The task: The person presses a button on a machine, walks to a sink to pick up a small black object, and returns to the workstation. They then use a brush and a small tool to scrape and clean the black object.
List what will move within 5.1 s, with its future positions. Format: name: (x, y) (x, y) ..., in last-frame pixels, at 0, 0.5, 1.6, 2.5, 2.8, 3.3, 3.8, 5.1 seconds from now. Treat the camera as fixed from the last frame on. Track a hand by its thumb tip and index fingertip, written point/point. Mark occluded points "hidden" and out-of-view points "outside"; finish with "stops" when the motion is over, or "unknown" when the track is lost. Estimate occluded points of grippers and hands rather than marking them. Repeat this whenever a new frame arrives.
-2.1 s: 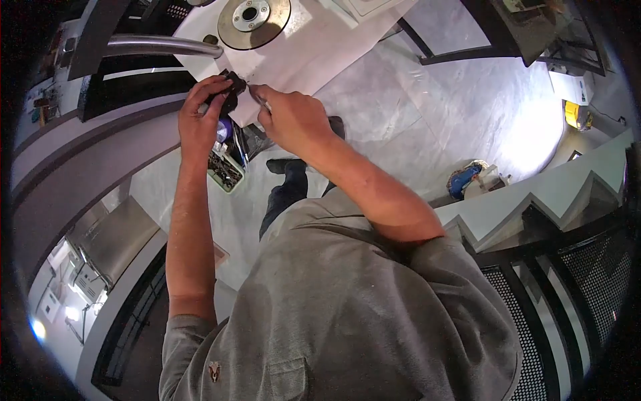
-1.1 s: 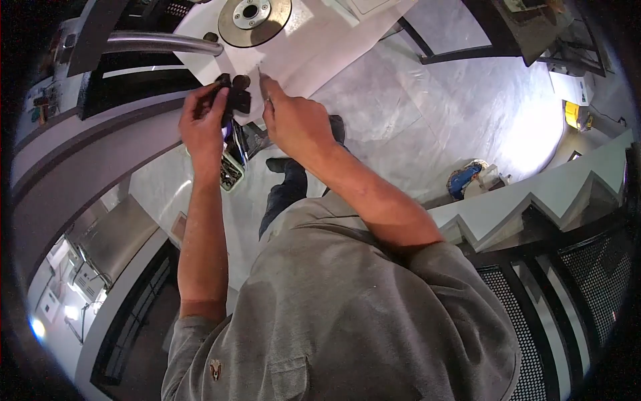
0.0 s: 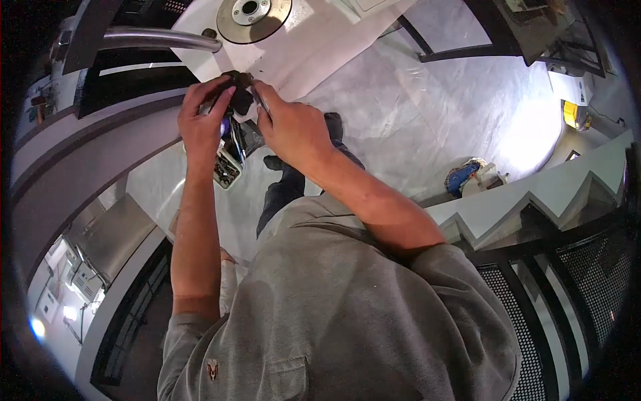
thin metal scraping knife: (260, 101) (262, 97) (261, 104) (265, 100) (263, 96) (268, 97) (270, 91) (264, 103)

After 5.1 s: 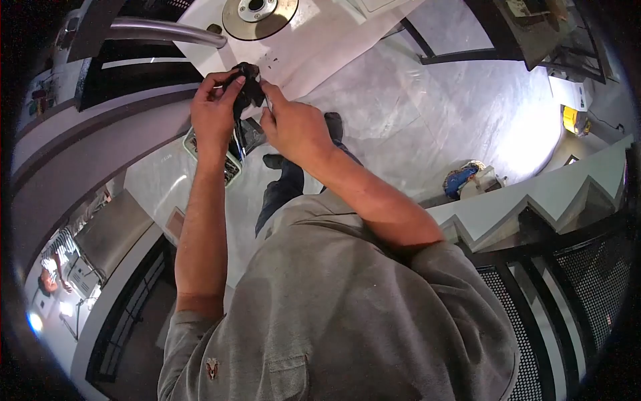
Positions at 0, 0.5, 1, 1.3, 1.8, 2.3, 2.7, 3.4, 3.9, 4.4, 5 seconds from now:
small black object: (249, 85) (239, 80) (249, 86) (252, 86) (249, 87) (250, 88) (231, 91) (248, 87) stops
thin metal scraping knife: (267, 100) (271, 95) (269, 103) (271, 100) (277, 91) (273, 99) (273, 86) (272, 98) (279, 93) (274, 92) (270, 84)
left hand: (241, 79)/(238, 74) (234, 80)/(236, 65) (244, 80)/(239, 72) (244, 80)/(239, 74) (242, 82)/(240, 73) (243, 81)/(239, 75) (220, 87)/(216, 80) (241, 82)/(238, 73) stops
right hand: (267, 112)/(269, 81) (271, 107)/(269, 76) (268, 115)/(269, 82) (273, 110)/(274, 80) (282, 98)/(277, 77) (274, 110)/(273, 83) (276, 108)/(277, 78) (275, 108)/(271, 82) (281, 99)/(271, 81) (279, 108)/(273, 85) (276, 109)/(272, 84)

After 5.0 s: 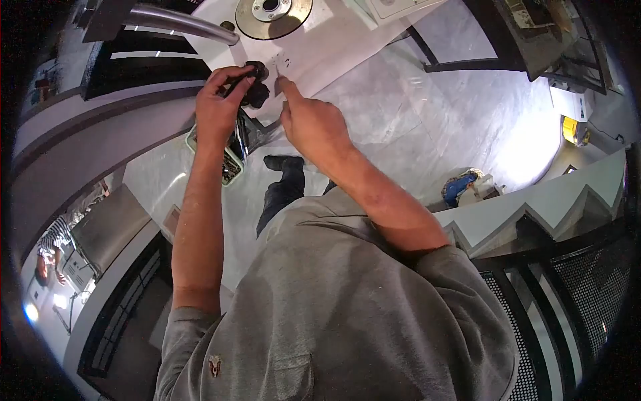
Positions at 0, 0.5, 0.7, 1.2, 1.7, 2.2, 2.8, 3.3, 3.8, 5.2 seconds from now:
small black object: (255, 85) (247, 86) (257, 82) (258, 81) (255, 81) (244, 83) (260, 86) (250, 99) (261, 83) (264, 83)
thin metal scraping knife: (281, 84) (286, 87) (284, 99) (286, 101) (286, 100) (294, 82) (284, 106) (284, 94) (283, 104) (289, 94)
left hand: (250, 80)/(249, 69) (238, 83)/(234, 72) (249, 80)/(252, 66) (250, 79)/(252, 66) (248, 78)/(252, 65) (241, 76)/(235, 69) (248, 76)/(243, 67) (241, 85)/(235, 80) (252, 74)/(246, 65) (255, 75)/(253, 65)
right hand: (286, 109)/(283, 83) (289, 106)/(292, 74) (285, 112)/(285, 81) (285, 108)/(283, 77) (286, 107)/(283, 78) (293, 99)/(293, 67) (288, 119)/(284, 87) (288, 110)/(285, 82) (284, 114)/(282, 85) (290, 103)/(284, 75)

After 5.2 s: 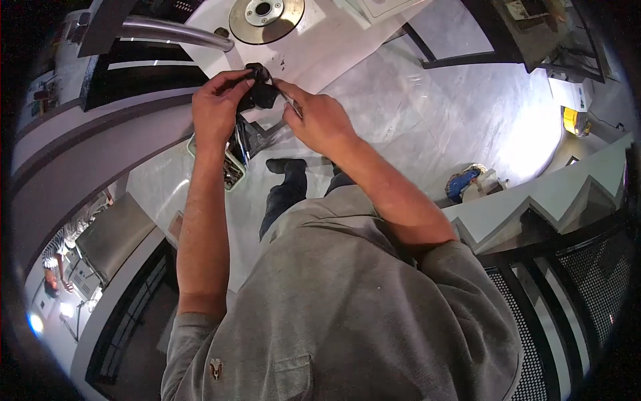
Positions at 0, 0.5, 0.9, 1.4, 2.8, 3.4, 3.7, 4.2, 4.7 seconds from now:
small black object: (260, 87) (256, 82) (256, 83) (257, 89) (252, 98) (249, 101) (249, 102) (245, 101) (239, 100)
thin metal scraping knife: (285, 97) (281, 95) (283, 91) (287, 87) (275, 116) (275, 115) (270, 116) (269, 110) (269, 99)
left hand: (251, 80)/(249, 71) (250, 71)/(248, 64) (249, 72)/(247, 64) (250, 84)/(247, 73) (248, 90)/(243, 80) (242, 93)/(237, 86) (242, 94)/(237, 85) (238, 95)/(236, 84) (231, 95)/(235, 82)
right hand: (287, 107)/(280, 78) (280, 105)/(277, 75) (284, 101)/(278, 74) (293, 104)/(288, 78) (275, 121)/(272, 90) (275, 121)/(269, 92) (275, 119)/(268, 92) stops

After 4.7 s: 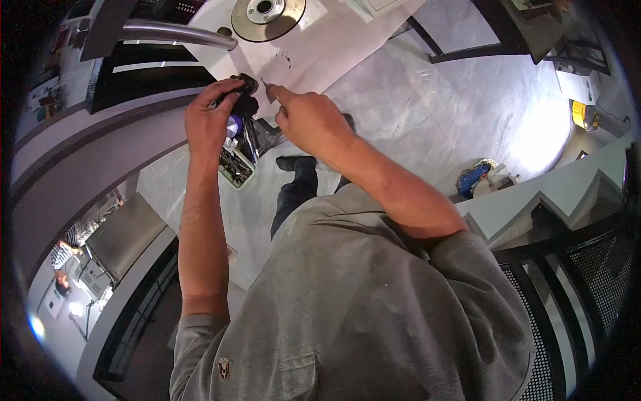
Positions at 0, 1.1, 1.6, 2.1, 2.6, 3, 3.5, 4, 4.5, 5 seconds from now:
small black object: (243, 97) (241, 95) (252, 98) (255, 98) (250, 95) (246, 96) (234, 85) (241, 89) (240, 79) (247, 85)
thin metal scraping knife: (273, 95) (275, 98) (274, 109) (272, 103) (282, 96) (286, 98) (280, 101) (281, 104) (283, 98) (281, 107)
left hand: (236, 93)/(239, 79) (233, 93)/(232, 80) (243, 95)/(242, 83) (244, 95)/(241, 83) (258, 109)/(242, 78) (251, 104)/(238, 82) (238, 96)/(227, 74) (241, 85)/(235, 75) (236, 87)/(234, 70) (243, 85)/(243, 69)
right hand: (282, 111)/(274, 89) (280, 114)/(276, 85) (276, 118)/(272, 90) (282, 113)/(276, 87) (286, 103)/(275, 78) (284, 104)/(273, 77) (286, 120)/(281, 86) (280, 115)/(276, 84) (286, 115)/(287, 82) (284, 114)/(279, 85)

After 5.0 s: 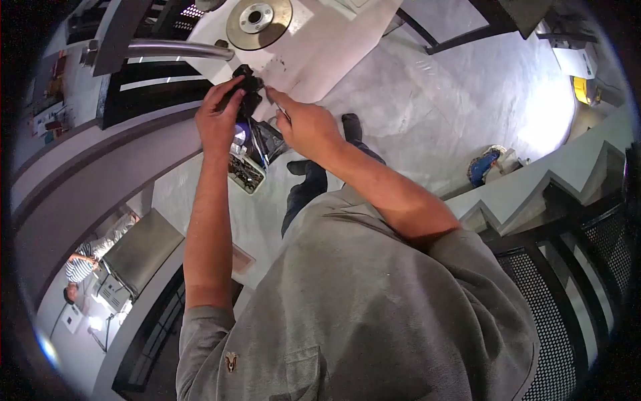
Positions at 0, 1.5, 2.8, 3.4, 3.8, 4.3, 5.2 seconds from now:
small black object: (246, 90) (258, 103) (245, 100) (256, 100) (240, 96) (243, 94) (248, 96)
left hand: (243, 90)/(241, 76) (252, 100)/(245, 98) (238, 102)/(231, 90) (249, 97)/(242, 87) (236, 98)/(230, 86) (243, 98)/(238, 84) (247, 100)/(243, 88)

